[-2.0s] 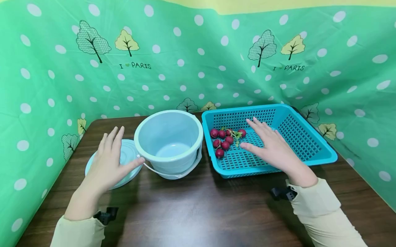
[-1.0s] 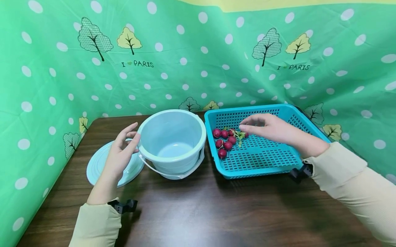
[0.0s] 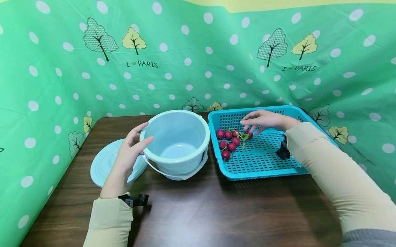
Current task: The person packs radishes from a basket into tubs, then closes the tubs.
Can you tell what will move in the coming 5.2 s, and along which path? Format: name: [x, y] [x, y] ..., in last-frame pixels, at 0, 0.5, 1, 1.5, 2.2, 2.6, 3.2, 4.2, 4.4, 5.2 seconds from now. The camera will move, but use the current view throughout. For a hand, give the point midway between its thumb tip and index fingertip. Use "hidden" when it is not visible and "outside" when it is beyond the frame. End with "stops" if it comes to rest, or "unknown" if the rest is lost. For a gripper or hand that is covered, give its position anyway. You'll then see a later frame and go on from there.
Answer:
red radish with green stem: [249, 134] [249, 134] [249, 134] [248, 134] [248, 135] [249, 134] [249, 127] [251, 117] [251, 114] [249, 105]
right hand: [248, 122] [252, 122] [253, 130] [253, 134] [251, 135] [251, 133] [251, 125] [256, 113] [257, 110] [256, 101]

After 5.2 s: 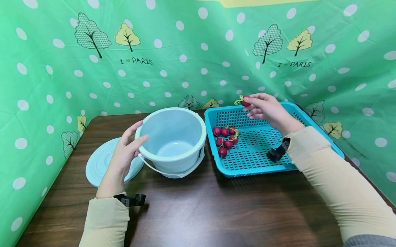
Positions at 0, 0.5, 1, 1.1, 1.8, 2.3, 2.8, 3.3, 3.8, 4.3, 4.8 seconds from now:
red radish with green stem: [246, 102] [236, 103] [223, 108] [219, 109] [199, 117] [189, 115] [176, 115] [171, 116] [171, 119] [159, 151] [159, 151]
right hand: [252, 98] [242, 100] [229, 105] [226, 106] [205, 114] [195, 112] [182, 112] [176, 114] [176, 117] [176, 120] [187, 108]

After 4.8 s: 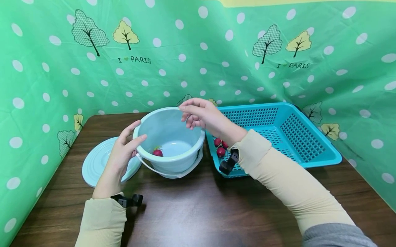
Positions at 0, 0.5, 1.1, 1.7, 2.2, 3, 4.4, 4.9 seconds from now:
right hand: [186, 108] [210, 96] [225, 99] [229, 107] [233, 110] [236, 121] [238, 132] [238, 134]

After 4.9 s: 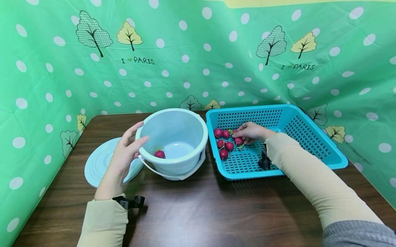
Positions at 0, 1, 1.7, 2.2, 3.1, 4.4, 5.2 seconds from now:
red radish with thin root: [236, 133] [236, 130] [236, 126] [235, 124] [231, 121] [217, 110] [198, 114]
right hand: [241, 135] [241, 132] [241, 126] [241, 124] [237, 121] [224, 110] [204, 113]

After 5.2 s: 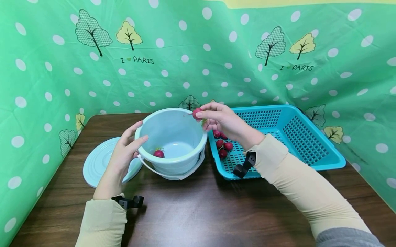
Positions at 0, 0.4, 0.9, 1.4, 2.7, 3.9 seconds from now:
red radish with thin root: [197, 114] [188, 116] [175, 121] [175, 122] [168, 149] [168, 149]
right hand: [204, 113] [193, 114] [181, 120] [180, 122] [213, 110] [237, 106]

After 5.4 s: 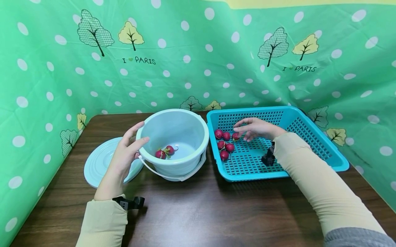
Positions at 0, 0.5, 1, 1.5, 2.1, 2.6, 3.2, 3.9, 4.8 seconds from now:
red radish with green stem: [236, 137] [236, 137] [236, 137] [235, 137] [237, 133] [236, 127] [236, 121] [238, 114] [232, 112]
right hand: [241, 128] [241, 134] [240, 136] [241, 138] [243, 134] [241, 128] [242, 121] [243, 113] [238, 111]

